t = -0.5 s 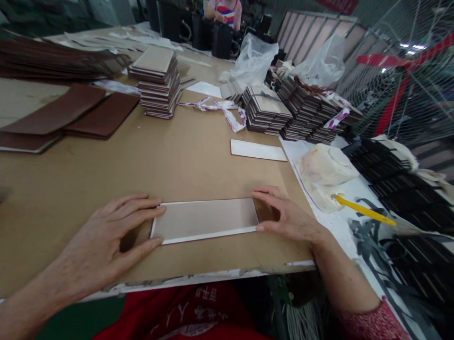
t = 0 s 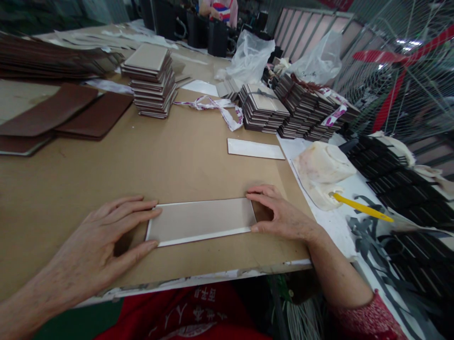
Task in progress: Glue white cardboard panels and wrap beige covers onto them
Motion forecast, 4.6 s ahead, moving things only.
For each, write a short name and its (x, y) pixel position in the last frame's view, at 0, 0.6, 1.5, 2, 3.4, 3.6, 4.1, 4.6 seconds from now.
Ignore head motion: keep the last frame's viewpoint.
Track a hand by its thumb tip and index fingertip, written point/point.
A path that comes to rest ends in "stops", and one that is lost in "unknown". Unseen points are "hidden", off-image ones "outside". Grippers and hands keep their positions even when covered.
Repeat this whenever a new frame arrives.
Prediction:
left hand: (153, 242)/(159, 212) (154, 242)/(160, 212) (153, 243)/(159, 213) (151, 242)/(160, 213) (153, 241)/(159, 213) (153, 240)/(159, 213) (157, 244)/(167, 220) (187, 274)/(182, 217)
right hand: (252, 231)/(245, 199) (251, 227)/(246, 201) (259, 221)/(237, 201) (262, 218)/(240, 183) (261, 224)/(244, 198) (259, 225)/(249, 216) (252, 231)/(245, 224) (229, 244)/(224, 219)

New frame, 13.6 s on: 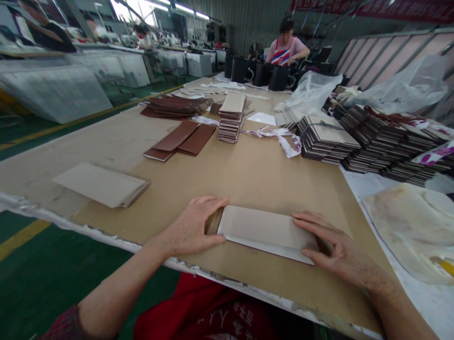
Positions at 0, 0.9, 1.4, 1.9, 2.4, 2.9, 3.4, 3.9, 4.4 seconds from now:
beige cover sheet: (267, 230) (264, 231) (264, 232) (261, 232) (260, 232) (261, 232) (260, 232) (263, 234) (260, 235)
left hand: (223, 237)/(229, 201) (224, 235)/(230, 204) (224, 235)/(231, 213) (223, 237)/(228, 214) (223, 236)/(229, 214) (223, 235)/(231, 215) (243, 264)/(252, 233) (235, 257)/(239, 232) (223, 251)/(237, 226)
right hand: (304, 247)/(293, 222) (300, 250)/(290, 225) (299, 253)/(288, 226) (301, 262)/(292, 228) (302, 264)/(291, 231) (304, 261)/(290, 234) (278, 268)/(274, 233) (328, 255)/(317, 230) (313, 262)/(305, 230)

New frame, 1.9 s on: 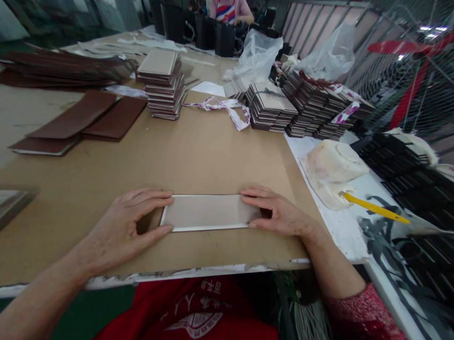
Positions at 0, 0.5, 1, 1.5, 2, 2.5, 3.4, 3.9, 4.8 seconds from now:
white cardboard panel: (211, 212) (210, 214) (211, 213) (209, 213) (214, 214) (209, 215) (219, 217) (224, 218) (218, 221)
beige cover sheet: (211, 211) (210, 212) (211, 211) (209, 211) (214, 213) (209, 215) (219, 216) (222, 216) (218, 219)
left hand: (169, 229)/(173, 202) (169, 228)/(174, 202) (168, 227)/(175, 203) (193, 249)/(201, 214) (184, 245)/(187, 217) (169, 243)/(183, 213) (207, 237)/(219, 200) (209, 228)/(232, 197) (208, 233)/(238, 196)
right hand: (251, 226)/(239, 199) (252, 228)/(239, 202) (253, 225)/(239, 204) (228, 240)/(225, 208) (273, 213)/(264, 194) (260, 224)/(254, 197) (274, 200)/(274, 182) (279, 206)/(275, 187) (269, 218)/(267, 193)

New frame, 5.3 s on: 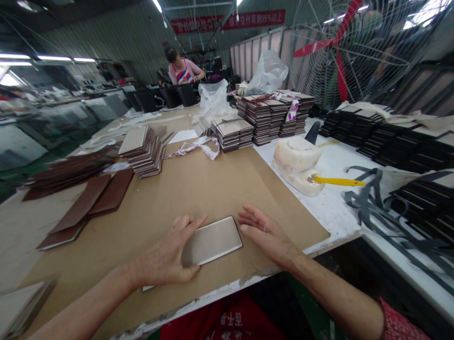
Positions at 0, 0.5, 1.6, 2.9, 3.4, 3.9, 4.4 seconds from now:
white cardboard panel: (197, 248) (190, 230) (193, 225) (208, 210) (198, 228) (182, 247) (178, 250)
beige cover sheet: (197, 246) (190, 228) (192, 224) (205, 210) (196, 227) (181, 247) (178, 246)
left hand: (191, 262)/(209, 217) (187, 243)/(193, 198) (193, 234)/(200, 191) (167, 217)/(186, 217) (190, 247)/(196, 234) (213, 267)/(210, 244) (212, 269)/(208, 244)
right hand: (242, 226)/(241, 206) (223, 219)/(221, 221) (225, 193)/(225, 207) (247, 202)/(249, 207) (237, 216)/(240, 210) (214, 239)/(223, 228) (218, 268)/(207, 247)

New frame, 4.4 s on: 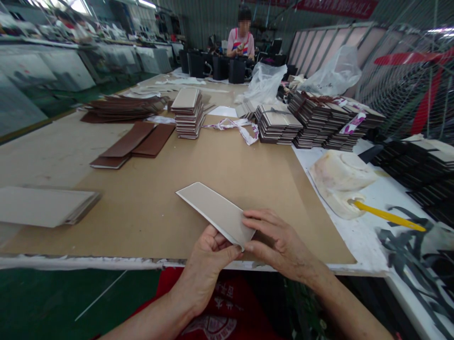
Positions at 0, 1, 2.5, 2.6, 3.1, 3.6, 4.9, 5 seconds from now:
white cardboard panel: (215, 215) (226, 216) (237, 227) (237, 227) (225, 209) (224, 208) (214, 210) (214, 210)
beige cover sheet: (216, 212) (220, 174) (227, 203) (229, 205) (250, 189) (246, 187) (219, 202) (219, 202)
left hand: (248, 245)/(242, 222) (263, 248)/(255, 229) (217, 221)/(221, 185) (221, 225)/(225, 188) (188, 207)/(196, 177) (190, 210)/(197, 189) (192, 207)/(200, 184) (192, 207)/(200, 184)
right hand: (248, 246)/(242, 224) (241, 152)/(233, 154) (247, 230)/(234, 193) (246, 222)/(233, 196) (266, 208)/(264, 188) (258, 207)/(257, 188) (234, 212)/(229, 198) (234, 212)/(229, 198)

